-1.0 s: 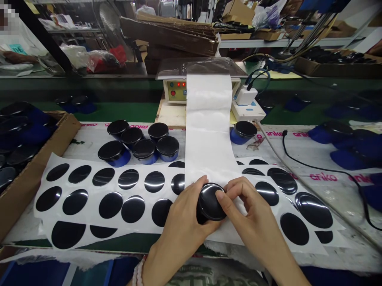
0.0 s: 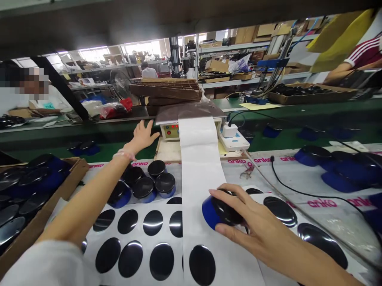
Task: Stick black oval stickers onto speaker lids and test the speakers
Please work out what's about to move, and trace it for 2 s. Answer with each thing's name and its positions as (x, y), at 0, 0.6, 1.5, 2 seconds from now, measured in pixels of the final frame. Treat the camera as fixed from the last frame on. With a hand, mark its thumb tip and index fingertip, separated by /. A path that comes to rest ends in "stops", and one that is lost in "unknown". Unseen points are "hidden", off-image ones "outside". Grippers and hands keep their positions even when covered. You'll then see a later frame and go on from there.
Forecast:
blue speaker with black lid: (159, 177) (136, 150) stops
blue speaker with black lid: (222, 210) (168, 235) (207, 246) (214, 247)
black oval sticker: (158, 174) (135, 147) stops
black oval sticker: (202, 265) (202, 265) (212, 252) (218, 246)
left hand: (166, 130)/(166, 125) (183, 245)/(159, 205) (225, 263)/(205, 216) (226, 269)/(212, 222)
right hand: (223, 226)/(210, 193) (203, 255)/(198, 222) unknown

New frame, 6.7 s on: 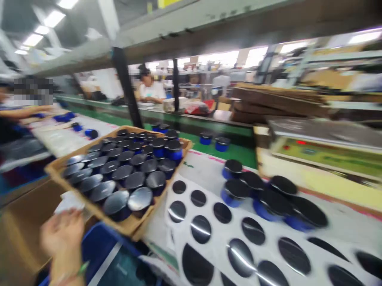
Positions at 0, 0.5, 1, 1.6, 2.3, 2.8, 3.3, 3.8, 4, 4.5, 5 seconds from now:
blue speaker with black lid: (306, 216) (306, 216) (368, 250) outside outside outside outside (288, 150) (291, 156) stops
blue speaker with black lid: (283, 188) (283, 188) (283, 188) (283, 188) (283, 188) (283, 188) (283, 188) (283, 188) (283, 188) outside outside
black oval sticker: hidden outside outside hidden outside outside outside (283, 145) (275, 145) (253, 145) (253, 145)
white sheet of black oval stickers: (286, 270) outside outside stops

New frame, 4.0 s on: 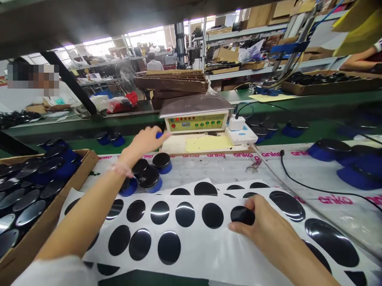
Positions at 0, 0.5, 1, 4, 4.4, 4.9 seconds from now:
blue speaker with black lid: (162, 163) (206, 234) (209, 230) (144, 141) stops
blue speaker with black lid: (150, 180) (150, 180) (150, 180) (214, 248) (218, 241) (215, 239)
black oval sticker: (151, 130) (128, 138) stops
black oval sticker: (242, 216) (270, 230) (206, 227) (143, 138) stops
black oval sticker: (269, 221) (269, 221) (269, 221) (341, 252) (219, 242) (215, 239)
left hand: (168, 139)/(162, 135) (212, 247)/(205, 204) (220, 253)/(203, 206) (216, 265)/(212, 219) (226, 262)/(210, 217) (225, 260)/(210, 217)
right hand: (234, 219)/(247, 211) (279, 222)/(282, 227) (213, 213)/(222, 230) (353, 244)/(355, 254) (227, 225)/(233, 241) (223, 224)/(229, 237)

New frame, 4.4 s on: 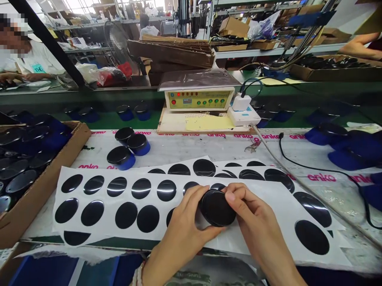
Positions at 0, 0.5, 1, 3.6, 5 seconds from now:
blue speaker with black lid: (217, 207) (213, 205) (213, 203) (126, 109) (126, 109)
blue speaker with black lid: (138, 144) (138, 144) (138, 144) (214, 201) (210, 201)
black oval sticker: (218, 207) (215, 205) (214, 202) (144, 109) (144, 109)
black oval sticker: (312, 237) (312, 237) (312, 237) (291, 218) (208, 195)
left hand: (221, 225)/(210, 188) (220, 223)/(209, 188) (221, 223)/(210, 187) (219, 219)/(207, 171) (218, 217)/(205, 175)
right hand: (227, 193)/(230, 207) (222, 193)/(227, 204) (221, 194)/(227, 204) (282, 218)/(290, 222) (221, 191)/(228, 205)

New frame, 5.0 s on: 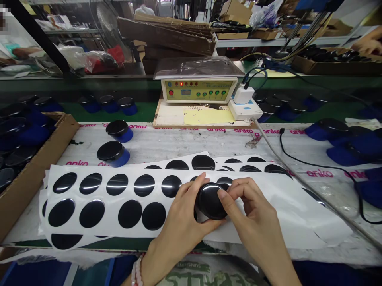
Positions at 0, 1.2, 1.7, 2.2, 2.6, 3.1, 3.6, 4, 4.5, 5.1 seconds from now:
blue speaker with black lid: (211, 201) (142, 83) (130, 101) stops
blue speaker with black lid: (119, 131) (119, 131) (119, 121) (193, 196) (204, 197) (206, 197) (205, 196) (207, 196) (150, 129) (114, 107)
black oval sticker: (213, 200) hidden (128, 97) (128, 97) (128, 97) (128, 97) (128, 97) (128, 97) hidden hidden
black oval sticker: (225, 184) (225, 184) (228, 188) (226, 196) (224, 204) (208, 196) (206, 195) (209, 195) (150, 127) (112, 102)
left hand: (218, 216)/(206, 173) (158, 99)/(154, 89) (132, 121)/(125, 114) (198, 200)/(193, 176) (210, 210)/(192, 170) (213, 213)/(195, 171) (211, 210)/(197, 171) (211, 208)/(204, 176) (158, 146)/(165, 120) (125, 154)/(120, 136)
right hand: (223, 190)/(230, 205) (224, 188)/(234, 176) (223, 186)/(231, 181) (232, 198)/(234, 200) (237, 189)/(241, 203) (220, 184)/(225, 199) (218, 184)/(223, 195) (223, 182)/(242, 195) (230, 181)/(239, 188) (189, 221)/(181, 205)

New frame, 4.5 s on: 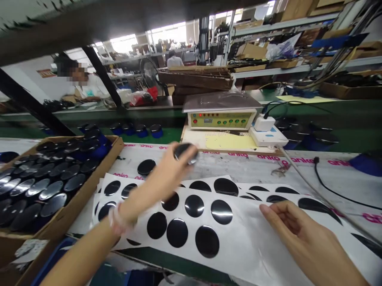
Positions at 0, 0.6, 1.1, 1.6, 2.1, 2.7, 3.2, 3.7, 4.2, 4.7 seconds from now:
blue speaker with black lid: (186, 154) (162, 137) (162, 137) (162, 137) (162, 137) (162, 137) (162, 137) (162, 137) hidden hidden
blue speaker with black lid: (147, 168) (151, 167) (182, 202) (219, 223) (220, 222) (220, 220) (221, 221) (230, 228) (204, 160) (189, 122)
black oval sticker: (186, 153) (161, 134) (161, 134) (161, 134) (161, 134) (161, 134) (161, 134) hidden hidden hidden
black oval sticker: (207, 241) (205, 237) (208, 248) (247, 231) (222, 223) (221, 220) (222, 220) (230, 226) (203, 158) (188, 119)
blue speaker with black lid: hidden hidden hidden hidden hidden hidden hidden hidden outside (331, 129)
blue speaker with black lid: hidden hidden hidden hidden hidden hidden hidden hidden (341, 136) (327, 131)
left hand: (186, 166)/(194, 146) (158, 170)/(155, 155) (192, 203)/(185, 182) (232, 250)/(214, 194) (232, 244)/(213, 194) (231, 239)/(214, 194) (228, 238)/(217, 198) (218, 235)/(247, 226) (187, 121)/(180, 119) (304, 138)/(306, 131)
right hand: (255, 207)/(265, 217) (212, 246)/(204, 225) (212, 244)/(211, 250) (260, 222)/(269, 239) (232, 210)/(239, 227) (230, 211)/(238, 227) (229, 213)/(255, 238) outside outside (355, 110)/(355, 112)

